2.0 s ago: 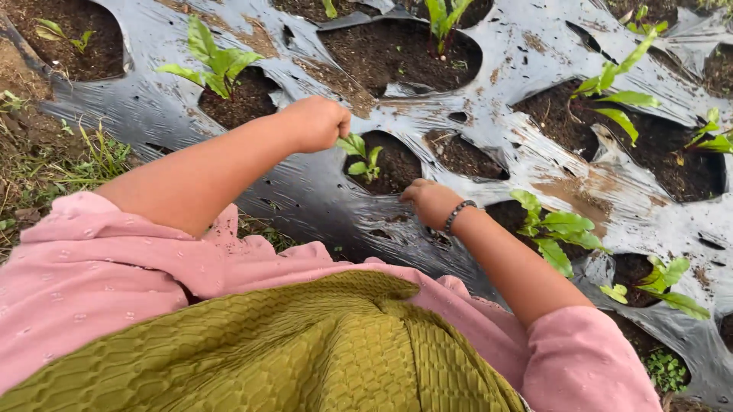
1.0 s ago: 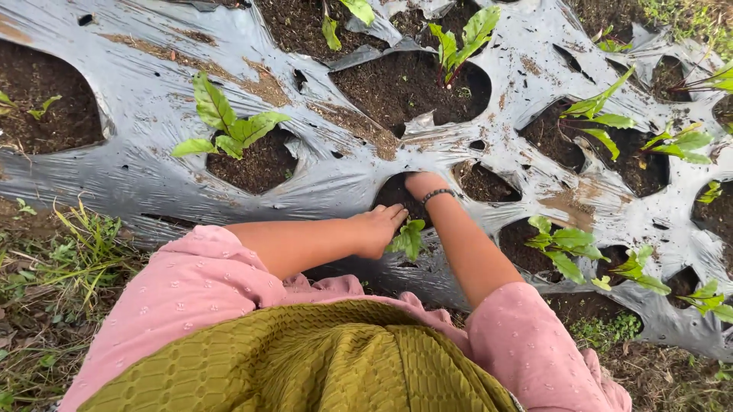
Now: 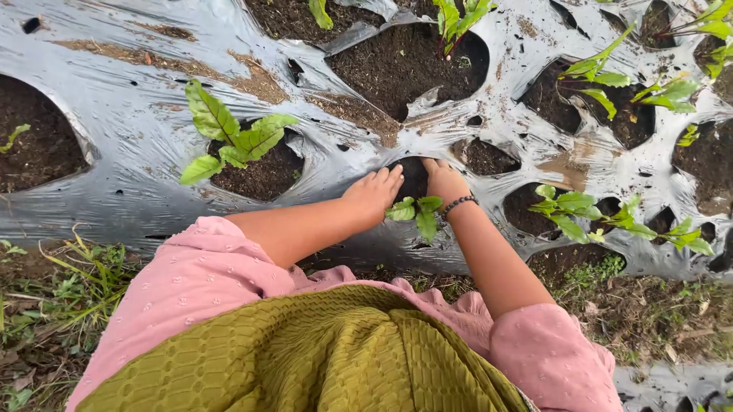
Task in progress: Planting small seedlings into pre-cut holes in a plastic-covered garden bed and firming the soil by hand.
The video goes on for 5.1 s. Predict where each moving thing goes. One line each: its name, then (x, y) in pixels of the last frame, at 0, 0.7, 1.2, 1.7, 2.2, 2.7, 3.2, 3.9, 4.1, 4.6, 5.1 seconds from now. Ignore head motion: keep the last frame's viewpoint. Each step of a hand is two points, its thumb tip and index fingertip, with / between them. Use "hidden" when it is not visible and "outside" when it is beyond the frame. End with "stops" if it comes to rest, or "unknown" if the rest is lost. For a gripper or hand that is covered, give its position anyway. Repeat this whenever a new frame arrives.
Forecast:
broad-leaved green seedling: (234, 138) (234, 138) (234, 138) (234, 138) (275, 131) (269, 149) (266, 110) (250, 120) (256, 122) (251, 122) (256, 128)
left hand: (383, 196)/(400, 176) (394, 175)/(392, 159) (394, 190)/(393, 160) (204, 203)/(197, 208) (247, 156)/(246, 138) (249, 171)/(246, 151) (255, 137)/(246, 113) (221, 157)/(225, 152) (226, 157)/(232, 145) (215, 150)/(222, 151) (209, 158)/(214, 149)
right hand: (427, 180)/(423, 162) (411, 168)/(402, 156) (416, 166)/(408, 156) (354, 149)/(341, 145) (242, 116)/(231, 106) (283, 138)/(281, 126) (274, 136)/(280, 125) (293, 155)/(291, 148) (290, 148)/(295, 137) (287, 166)/(276, 151) (290, 143)/(283, 130)

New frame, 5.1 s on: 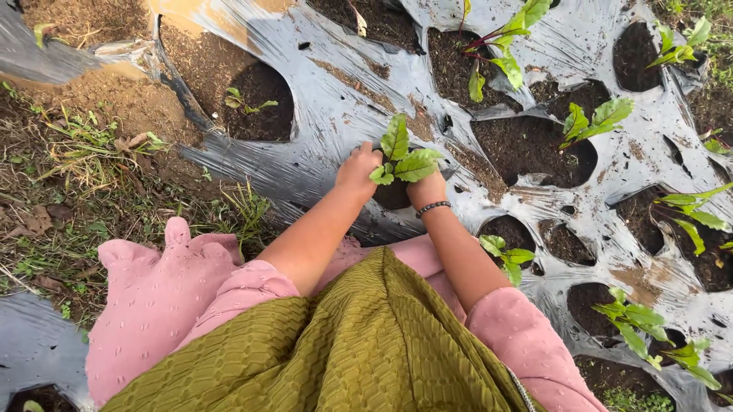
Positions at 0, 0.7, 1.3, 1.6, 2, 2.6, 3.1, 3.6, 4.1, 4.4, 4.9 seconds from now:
broad-leaved green seedling: (401, 158) (399, 165) (399, 166) (399, 164) (399, 162) (398, 163) (398, 170) (389, 175) (392, 173) (400, 170) (397, 165)
left hand: (368, 168)/(373, 163) (370, 181)/(379, 162) (364, 191)/(377, 161) (367, 185)/(373, 174) (368, 179)/(379, 167) (372, 179)/(371, 168) (379, 185)/(381, 178) (381, 167)/(377, 158) (362, 185)/(373, 173) (362, 189)/(374, 166) (365, 183)/(370, 173)
right hand: (408, 177)/(406, 165) (399, 158)/(400, 148) (403, 181)/(406, 173) (406, 196)/(407, 192) (395, 189)/(402, 178) (396, 201)/(395, 187) (385, 171)/(384, 159) (385, 161)/(386, 153) (399, 176)/(399, 167) (401, 201)/(414, 189) (400, 203)/(406, 193)

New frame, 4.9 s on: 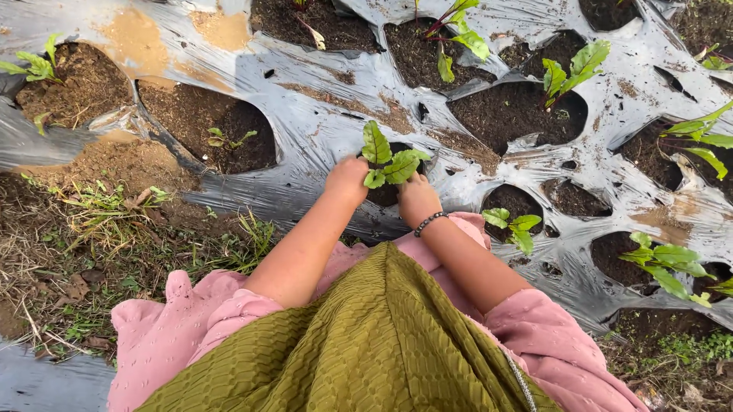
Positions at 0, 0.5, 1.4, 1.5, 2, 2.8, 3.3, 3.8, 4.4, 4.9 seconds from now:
broad-leaved green seedling: (387, 160) (386, 158) (387, 159) (387, 155) (396, 141) stops
red-stemmed beet seedling: (457, 32) (457, 32) (457, 32) (457, 32) (457, 32) (458, 19) (442, 45) (440, 59) (451, 53) (450, 16)
left hand: (357, 185)/(360, 174) (355, 187)/(358, 158) (358, 160)/(361, 161) (359, 145)/(364, 142) (409, 73)/(411, 59) (393, 51)/(404, 16) (396, 42)/(404, 13) (395, 38)/(406, 14) (420, 70)/(416, 69) (408, 61)/(407, 64)
right hand: (399, 196)/(402, 185) (389, 174)/(392, 167) (401, 171)/(400, 173) (415, 157)/(411, 158) (416, 94)/(414, 79) (440, 70)/(446, 42) (438, 58)/(442, 40) (444, 55)/(447, 47) (443, 98)/(444, 84) (424, 76)/(419, 66)

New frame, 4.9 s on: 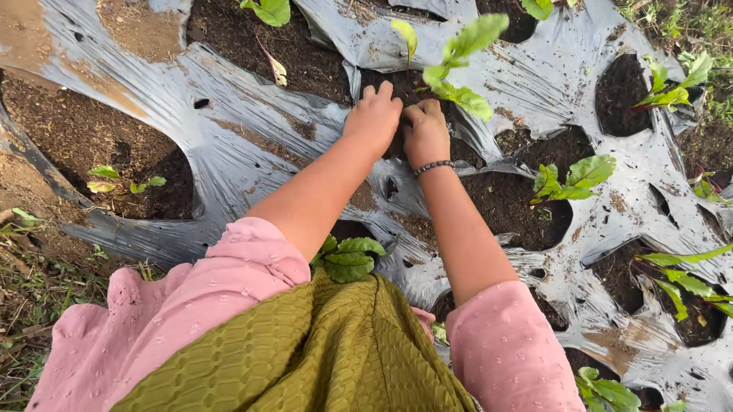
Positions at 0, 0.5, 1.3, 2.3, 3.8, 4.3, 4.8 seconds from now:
red-stemmed beet seedling: (452, 74) (447, 76) (443, 77) (437, 85) stops
left hand: (392, 110)/(391, 112) (386, 94)/(393, 73) (366, 97)/(395, 52) (383, 150)/(390, 95) (493, 196)/(520, 170) (491, 222)/(527, 201) (470, 220)/(485, 205)
right hand: (409, 129)/(405, 117) (419, 130)/(429, 104) (413, 107)/(409, 78) (406, 162)/(402, 137) (552, 189)/(551, 158) (533, 229)/(542, 214) (476, 238)/(488, 218)

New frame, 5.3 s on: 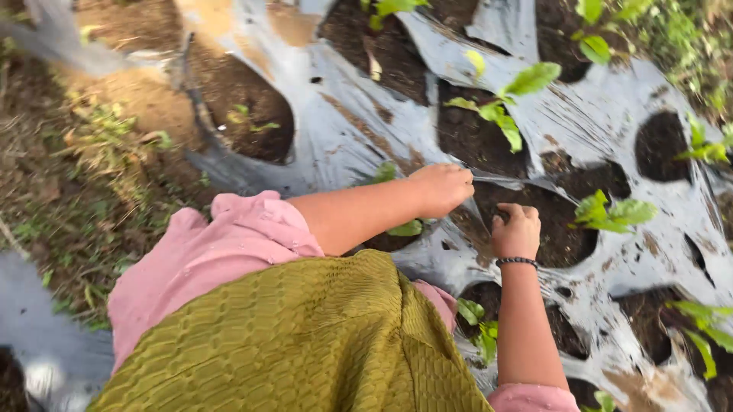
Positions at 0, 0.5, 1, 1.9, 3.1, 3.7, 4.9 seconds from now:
left hand: (458, 194)/(460, 194) (145, 129)/(171, 118) (162, 114)/(166, 110) (213, 92)/(225, 80) (205, 81)/(222, 45) (220, 105)/(237, 90) (226, 92)/(252, 65)
right hand: (494, 219)/(499, 209) (299, 164)/(291, 156) (290, 173)/(280, 164) (288, 141)/(289, 117) (242, 90)/(220, 74) (290, 130)/(290, 116) (277, 106)/(263, 75)

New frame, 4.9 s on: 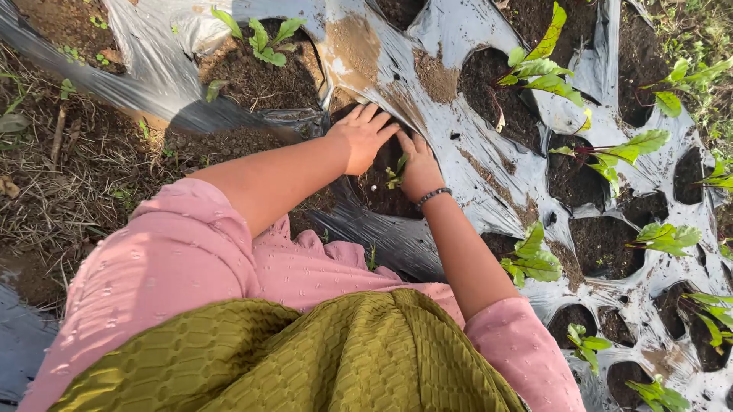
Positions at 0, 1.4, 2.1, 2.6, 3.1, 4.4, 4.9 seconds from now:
left hand: (366, 156)/(392, 128) (367, 150)/(371, 144) (359, 135)/(366, 123) (353, 131)/(369, 104) (355, 143)/(371, 105) (359, 153)/(395, 126) (366, 186)/(366, 161)
right hand: (410, 165)/(397, 134) (370, 238)/(362, 234) (390, 129)/(401, 141) (378, 137)/(381, 111) (369, 157)/(357, 146) (401, 161)/(389, 140) (395, 210)/(402, 186)

